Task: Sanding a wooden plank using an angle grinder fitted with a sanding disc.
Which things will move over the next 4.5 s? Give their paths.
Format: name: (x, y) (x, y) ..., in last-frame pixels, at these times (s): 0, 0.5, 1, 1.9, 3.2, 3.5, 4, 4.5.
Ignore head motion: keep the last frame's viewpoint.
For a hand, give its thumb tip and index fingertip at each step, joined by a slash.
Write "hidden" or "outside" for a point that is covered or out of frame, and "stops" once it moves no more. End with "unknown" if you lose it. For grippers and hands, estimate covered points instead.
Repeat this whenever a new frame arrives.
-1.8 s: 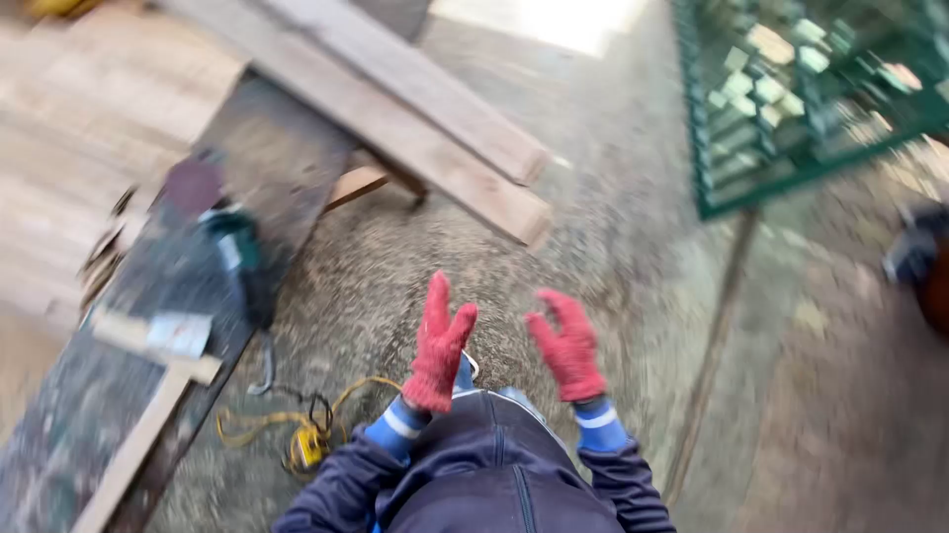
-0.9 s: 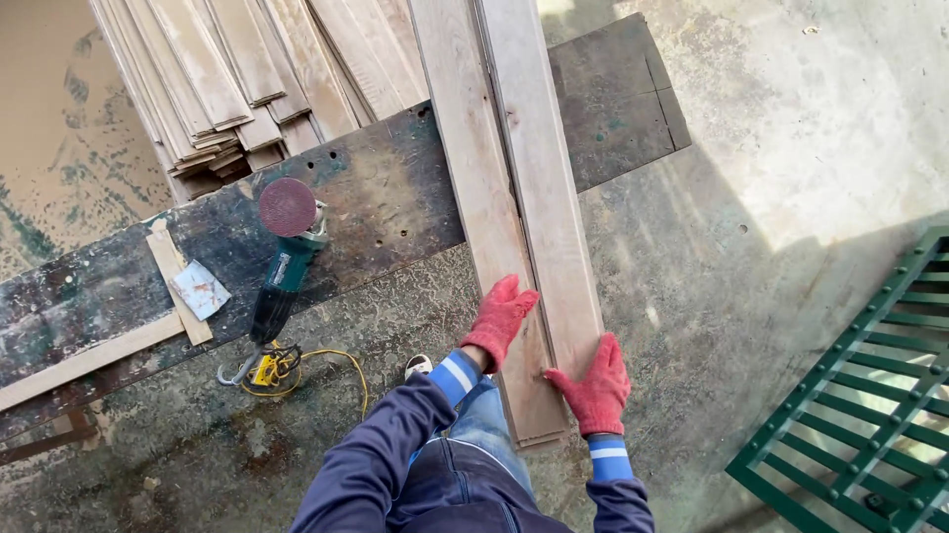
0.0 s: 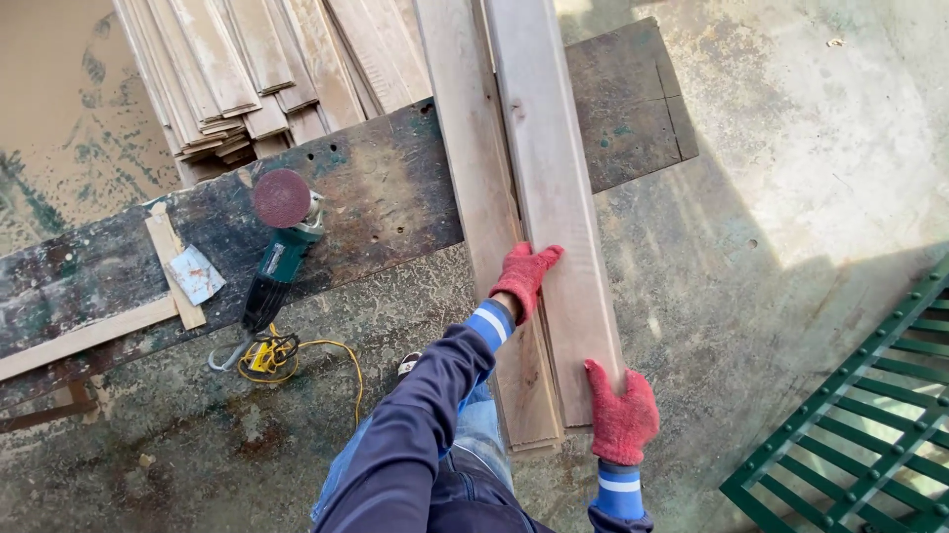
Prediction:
long pale wooden plank: (546, 163) (472, 128) (111, 343) outside outside outside stops
teal angle grinder with sanding disc: (277, 259) (277, 259) (277, 259) (277, 259) (275, 257) (273, 254) (259, 328) outside
left hand: (554, 251)/(546, 248) (466, 333)/(474, 304) (91, 526)/(113, 492) outside (74, 336)/(59, 291) (94, 331)/(76, 279) outside/(5, 395) outside

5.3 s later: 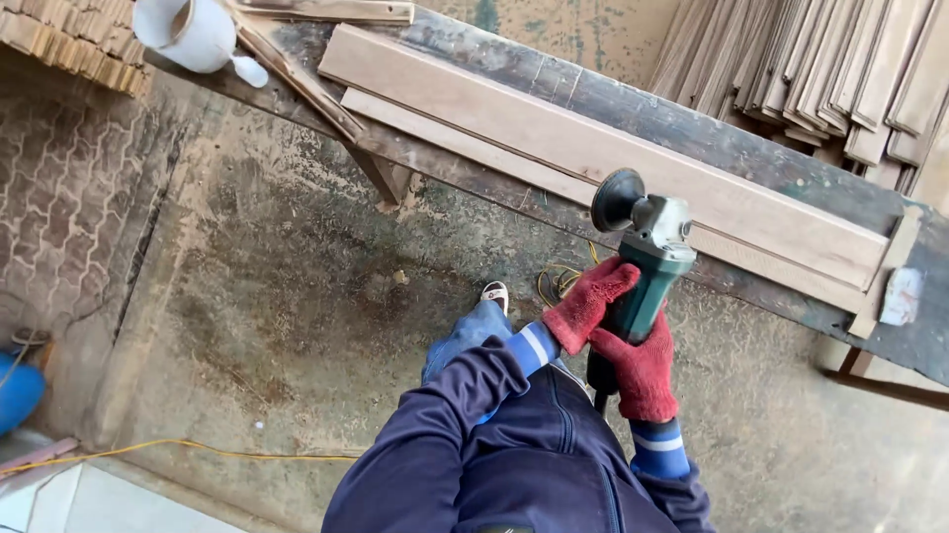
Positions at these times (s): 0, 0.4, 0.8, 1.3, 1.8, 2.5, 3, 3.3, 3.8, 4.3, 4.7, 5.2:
teal angle grinder with sanding disc: (647, 274) (588, 245) (463, 139) (411, 82) (480, 115) (415, 72) (330, 33) (305, 26) (342, 39) (414, 69) (509, 119) (454, 91)
left hand: (640, 262)/(640, 251) (633, 290)/(614, 254) (498, 182)/(497, 171) (449, 108)/(452, 125) (516, 157)/(510, 152) (458, 118)/(458, 122) (384, 64)/(390, 84) (358, 64)/(364, 83) (397, 77)/(400, 89) (458, 110)/(461, 117) (536, 158)/(538, 159) (491, 133)/(492, 137)
right hand: (579, 330)/(622, 315) (553, 304)/(601, 289) (429, 222)/(474, 211) (393, 177)/(443, 162) (438, 188)/(486, 186) (383, 146)/(427, 142) (325, 120)/(373, 104) (300, 106)/(348, 90) (327, 122)/(376, 111) (382, 139)/(425, 140) (463, 187)/(497, 200) (412, 160)/(456, 165)

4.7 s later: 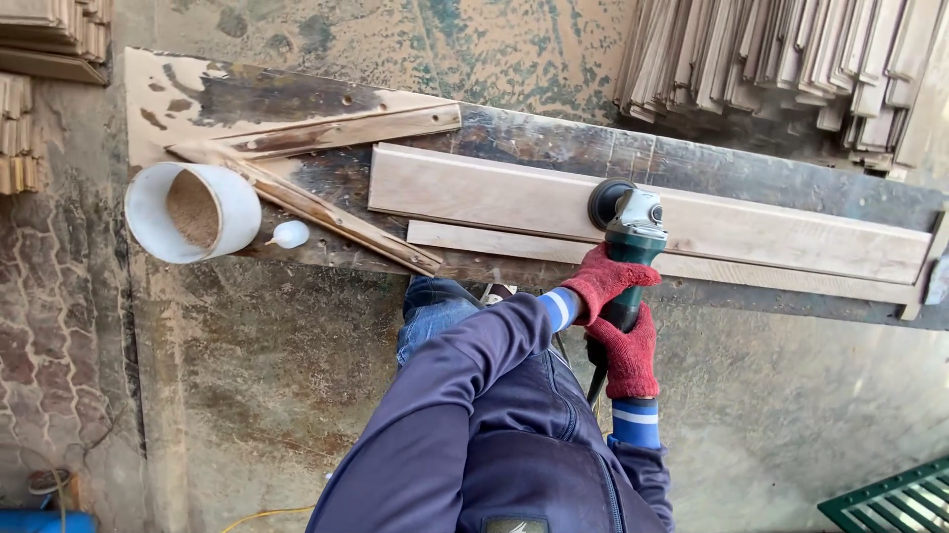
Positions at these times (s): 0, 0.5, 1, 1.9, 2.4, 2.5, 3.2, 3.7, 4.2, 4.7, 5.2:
teal angle grinder with sanding disc: (630, 249) (578, 241) (443, 220) (417, 202) (440, 218) (465, 211) (598, 248) (465, 228) (482, 229) (584, 257) (474, 247)
left hand: (663, 279)/(638, 253) (611, 264)/(589, 244) (472, 225)/(460, 217) (453, 221)/(461, 201) (472, 224)/(462, 217) (502, 218)/(488, 210) (624, 278)/(605, 252) (503, 238)/(487, 228) (517, 241)/(501, 228) (613, 287)/(596, 263) (513, 261)/(498, 246)
right hand: (585, 316)/(615, 314) (540, 316)/(575, 299) (442, 312)/(472, 265) (423, 297)/(452, 253) (439, 311)/(470, 264) (455, 301)/(489, 259) (557, 320)/(588, 316) (448, 315)/(485, 276) (464, 315)/(498, 276) (544, 327)/(578, 320) (467, 328)/(500, 285)

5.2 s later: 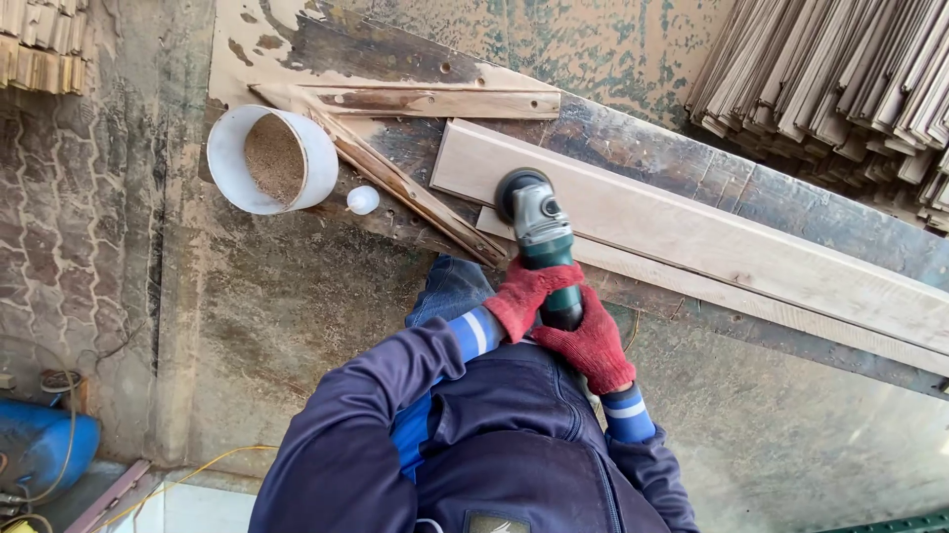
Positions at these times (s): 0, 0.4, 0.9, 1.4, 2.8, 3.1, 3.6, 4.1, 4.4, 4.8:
teal angle grinder with sanding disc: (546, 249) (555, 247) (607, 262) (506, 232) (679, 258) (741, 282) (671, 261) (520, 222) (499, 233) (655, 280)
left hand: (586, 272)/(568, 251) (598, 264)/(576, 243) (642, 293)/(618, 266) (549, 246)/(535, 234) (702, 291)/(681, 261) (761, 315)/(735, 283) (702, 296)/(679, 266) (555, 242)/(536, 224) (541, 245)/(521, 231) (686, 315)/(664, 281)
right hand: (527, 331)/(563, 292) (540, 328)/(576, 286) (565, 336)/(602, 313) (505, 315)/(538, 270) (626, 328)/(657, 318) (667, 331)/(696, 330) (612, 328)/(645, 319) (502, 313)/(534, 276) (491, 323)/(525, 276) (597, 353)/(630, 342)

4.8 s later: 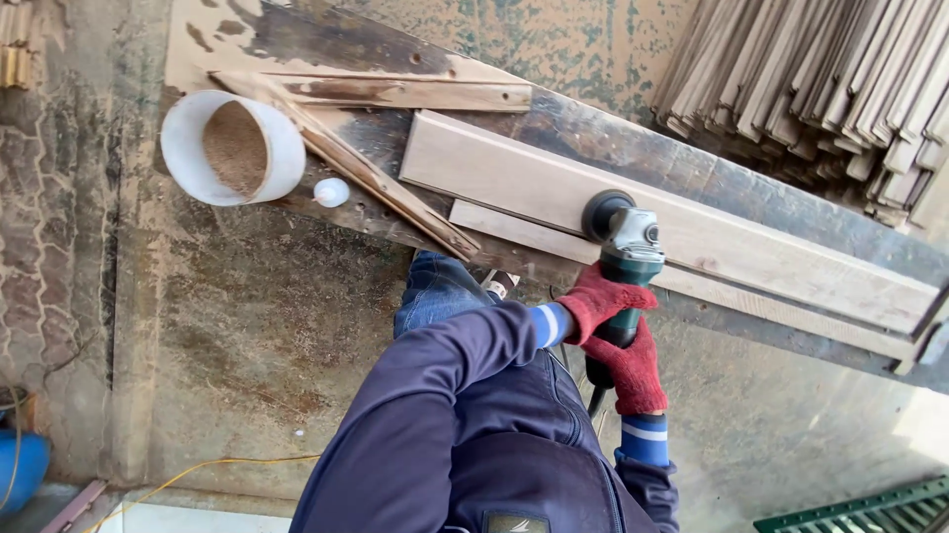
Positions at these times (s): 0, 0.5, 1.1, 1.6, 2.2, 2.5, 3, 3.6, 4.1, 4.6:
teal angle grinder with sanding disc: (627, 268) (604, 264) (451, 213) (571, 221) (459, 198) (588, 219) (705, 271) (581, 223) (445, 209) (638, 259)
left hand: (657, 300)/(636, 270) (631, 293)/(614, 265) (493, 221)/(475, 214) (606, 243)/(586, 225) (505, 206)/(482, 200) (616, 241)/(596, 221) (731, 305)/(699, 275) (609, 247)/(589, 226) (465, 241)/(479, 219) (662, 293)/(646, 264)
right hand: (573, 341)/(604, 329) (554, 337)/(589, 319) (459, 299)/(486, 252) (529, 309)/(564, 284) (466, 284)/(495, 237) (552, 302)/(585, 273) (642, 327)/(671, 317) (539, 306)/(571, 280) (454, 300)/(480, 250) (586, 321)/(614, 313)

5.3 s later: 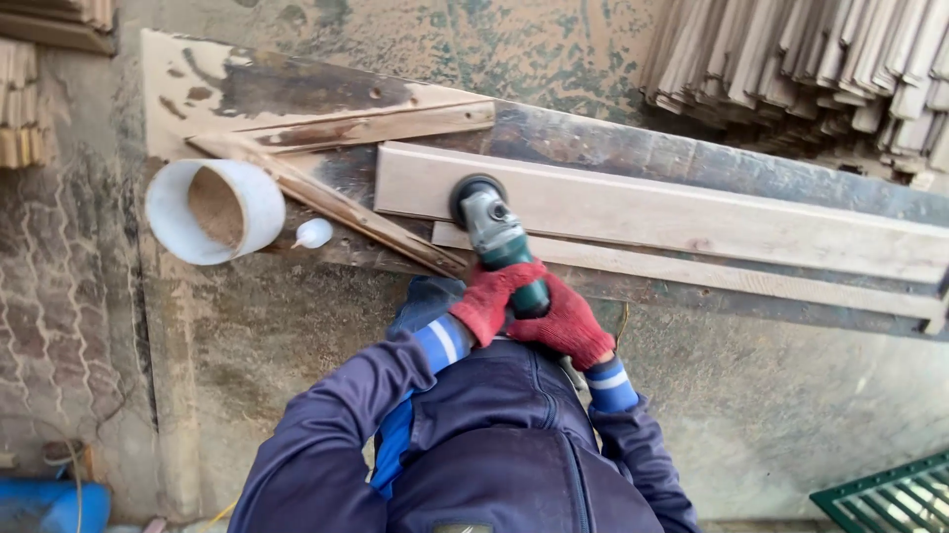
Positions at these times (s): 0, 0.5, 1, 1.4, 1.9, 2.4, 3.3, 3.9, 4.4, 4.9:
teal angle grinder with sanding disc: (506, 249) (705, 247) (729, 250) (604, 235) (719, 255) (659, 263) (611, 255) (702, 232) (667, 234) (516, 230)
left hand: (547, 269)/(530, 253) (741, 267)/(704, 241) (762, 277)/(726, 251) (631, 245)/(597, 235) (754, 284)/(718, 256) (689, 284)/(661, 262) (658, 273)/(618, 254) (741, 251)/(705, 229) (705, 255)/(671, 235) (555, 240)/(528, 230)
right hand: (500, 330)/(526, 281) (678, 322)/(696, 299) (695, 328)/(715, 305) (605, 325)/(622, 287) (673, 321)/(694, 308) (636, 344)/(657, 317) (608, 341)/(624, 301) (673, 314)/(691, 288) (643, 317)/(660, 290) (520, 317)/(539, 277)

